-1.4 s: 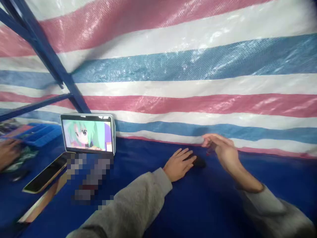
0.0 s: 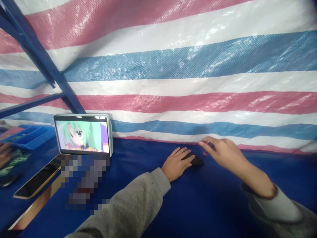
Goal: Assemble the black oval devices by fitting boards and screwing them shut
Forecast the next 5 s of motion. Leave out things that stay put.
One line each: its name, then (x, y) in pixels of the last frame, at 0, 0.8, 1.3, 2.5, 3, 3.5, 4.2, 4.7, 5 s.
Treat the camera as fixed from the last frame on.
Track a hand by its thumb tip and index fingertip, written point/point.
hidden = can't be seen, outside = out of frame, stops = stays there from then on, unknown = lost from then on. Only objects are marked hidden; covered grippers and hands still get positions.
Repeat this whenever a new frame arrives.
small red and clear screwdriver: (206, 152) (207, 148) (204, 169) (191, 182) stops
black oval mouse top shell: (196, 162) (194, 159) (189, 156) stops
black oval mouse base: (196, 159) (193, 156) (189, 154) (189, 163) (189, 163) (188, 163) (188, 164) (190, 163) (190, 156)
left hand: (191, 165)/(195, 157) (187, 166)/(193, 154) (185, 161)/(188, 151) (182, 158)/(184, 157) (182, 158)/(184, 160) (181, 158)/(184, 160) (182, 158)/(185, 158) (185, 163)/(186, 154) (185, 159)/(187, 149)
right hand: (201, 143)/(203, 144) (206, 143)/(205, 143) (211, 167)/(204, 165) (190, 162)/(189, 155) (190, 162)/(189, 155) (190, 162)/(188, 155) (190, 162)/(188, 155) (194, 164)/(190, 151) (195, 157)/(192, 158)

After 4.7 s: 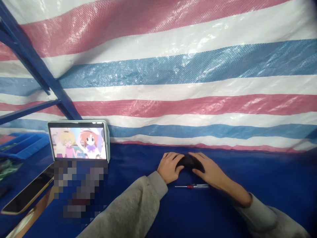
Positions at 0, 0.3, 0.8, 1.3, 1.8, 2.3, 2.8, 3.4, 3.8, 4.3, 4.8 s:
small red and clear screwdriver: (192, 186) (192, 186) (192, 187) (201, 147) (202, 150) (204, 152) (204, 153) (203, 157) stops
black oval mouse base: (189, 167) (189, 160) (191, 160) (192, 161) stops
left hand: (184, 166)/(185, 157) (184, 163)/(185, 152) (187, 166)/(188, 157) (190, 170)/(190, 158) stops
right hand: (193, 167)/(189, 154) (194, 160)/(191, 161) (210, 189)/(205, 185) (205, 142)/(205, 142) (205, 146)/(203, 150) (208, 147)/(205, 151) (205, 147)/(204, 151) (203, 151)/(193, 150) (203, 148)/(192, 145) (203, 151)/(190, 142) (203, 149)/(194, 142)

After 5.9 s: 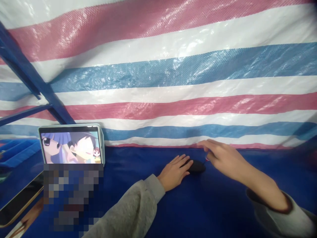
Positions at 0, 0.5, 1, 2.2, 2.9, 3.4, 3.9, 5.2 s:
right hand: (209, 151)/(197, 147) (205, 148)/(196, 148) (205, 150)/(194, 148) (204, 149)/(192, 145) (205, 149)/(194, 144) (204, 148)/(194, 143) (204, 148)/(196, 143) (201, 147)/(195, 144)

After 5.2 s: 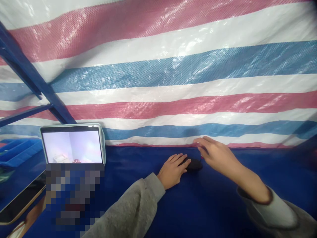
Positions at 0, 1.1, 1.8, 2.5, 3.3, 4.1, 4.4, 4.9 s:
small red and clear screwdriver: (202, 156) (200, 167) (188, 187) stops
black oval mouse top shell: (194, 166) (188, 164) (186, 162) (186, 167) (184, 158) (183, 155) stops
black oval mouse base: (194, 163) (187, 160) (186, 157) (185, 163) (185, 170) stops
left hand: (186, 171)/(192, 161) (182, 171)/(189, 157) (183, 163)/(183, 156) (186, 177)/(185, 156) (177, 157)/(179, 151) (176, 158)/(177, 146) (177, 159)/(177, 147) (182, 170)/(182, 164)
right hand: (201, 147)/(195, 143) (200, 162)/(189, 158) (198, 188)/(190, 184) (189, 172)/(186, 160) (193, 161)/(192, 153) (195, 160)/(192, 151) stops

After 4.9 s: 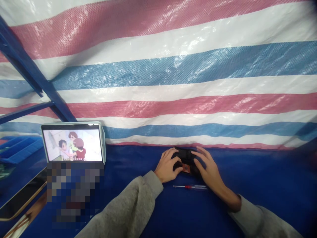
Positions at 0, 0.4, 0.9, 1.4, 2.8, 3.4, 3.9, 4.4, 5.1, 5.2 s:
green and brown circuit board: (185, 168) (187, 159) (187, 158) (188, 158) (189, 159) (189, 158) (187, 157) (188, 156) (186, 163) (186, 163)
left hand: (182, 169)/(182, 164) (186, 161)/(186, 155) (185, 162)/(185, 152) (184, 162)/(186, 153) (184, 163)/(185, 152) (185, 163)/(184, 152) (183, 161)/(183, 152) (184, 163)/(183, 151) (184, 166)/(183, 160) (183, 167)/(183, 161)
right hand: (196, 159)/(192, 152) (191, 163)/(190, 152) (191, 164)/(190, 153) (192, 163)/(192, 153) (192, 164)/(192, 157) (194, 161)/(192, 167) (192, 163)/(192, 153) (193, 162)/(194, 153) (199, 158)/(194, 159) (200, 157)/(195, 157)

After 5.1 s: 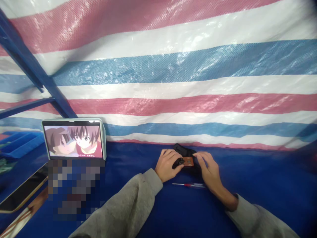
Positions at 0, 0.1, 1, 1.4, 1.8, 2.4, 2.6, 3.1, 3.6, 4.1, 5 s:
black oval mouse top shell: (184, 151) (185, 151) (185, 152) (185, 151) (187, 150) (187, 156) (187, 159) (186, 162) stops
left hand: (184, 164)/(183, 159) (183, 165)/(183, 160) (183, 167)/(182, 162) (182, 165)/(182, 160) (182, 163)/(182, 158) (186, 166)/(183, 148) (187, 169)/(185, 150) (185, 172)/(184, 149) stops
right hand: (199, 157)/(194, 158) (200, 156)/(195, 156) (196, 158)/(194, 152) (194, 158)/(192, 154) (197, 156)/(197, 154) (196, 154)/(195, 149) (193, 167)/(187, 152) (192, 168)/(183, 156) (191, 168)/(183, 157) (190, 167)/(182, 156) (194, 170)/(184, 155)

